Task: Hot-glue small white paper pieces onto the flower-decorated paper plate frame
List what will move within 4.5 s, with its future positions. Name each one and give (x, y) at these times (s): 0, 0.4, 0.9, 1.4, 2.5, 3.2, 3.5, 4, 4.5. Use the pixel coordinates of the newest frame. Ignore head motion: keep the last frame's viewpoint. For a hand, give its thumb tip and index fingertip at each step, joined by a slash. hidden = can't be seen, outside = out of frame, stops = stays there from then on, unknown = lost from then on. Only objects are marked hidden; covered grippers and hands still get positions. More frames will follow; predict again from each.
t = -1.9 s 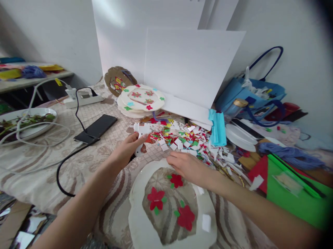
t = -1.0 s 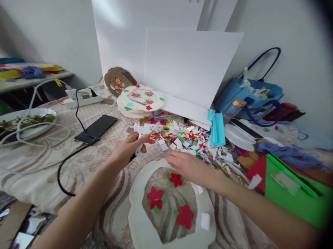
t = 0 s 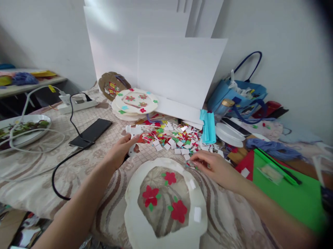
white hot glue gun: (135, 132) (135, 132) (122, 142) (126, 154) (143, 134) (124, 148) (123, 149) (124, 150) (126, 147)
left hand: (141, 136)/(138, 141) (142, 136)/(138, 139) (130, 148)/(130, 148) (134, 161)/(129, 167) (148, 139)/(146, 141) (129, 154)/(133, 156) (129, 157)/(133, 158) (130, 158)/(134, 160) (131, 157)/(129, 163)
right hand: (195, 161)/(191, 164) (215, 191)/(210, 190) (215, 200)/(207, 187) (213, 221)/(201, 185) outside/(209, 222) (183, 153)/(180, 155) (179, 152)/(176, 152) (178, 147)/(177, 146) (173, 143)/(173, 139)

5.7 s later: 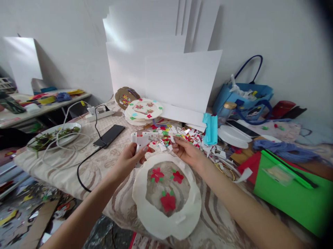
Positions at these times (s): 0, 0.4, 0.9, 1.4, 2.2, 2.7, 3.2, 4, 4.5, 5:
left hand: (149, 148)/(145, 152) (150, 143)/(147, 149) (150, 143)/(146, 151) (152, 145)/(151, 149) (152, 147)/(151, 150) (152, 145)/(150, 150) (153, 148)/(150, 153) stops

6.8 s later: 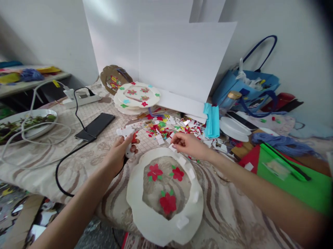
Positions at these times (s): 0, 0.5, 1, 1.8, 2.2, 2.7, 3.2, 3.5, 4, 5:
white hot glue gun: (127, 133) (127, 134) (127, 135) (127, 135) (127, 135) (127, 135) (128, 135) (128, 136) (120, 133) (126, 135)
right hand: (173, 147)/(172, 146) (175, 150)/(173, 151) (173, 149)/(171, 153) (172, 151)/(172, 155) stops

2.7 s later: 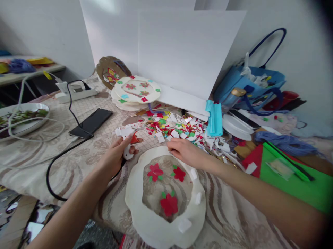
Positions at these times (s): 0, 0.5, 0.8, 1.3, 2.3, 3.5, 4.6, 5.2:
white hot glue gun: (126, 132) (126, 133) (126, 133) (118, 131) (124, 132) stops
left hand: (135, 136)/(134, 138) (135, 136)/(133, 140) (135, 136)/(134, 139) (129, 133)/(127, 135) (134, 135)/(132, 138) stops

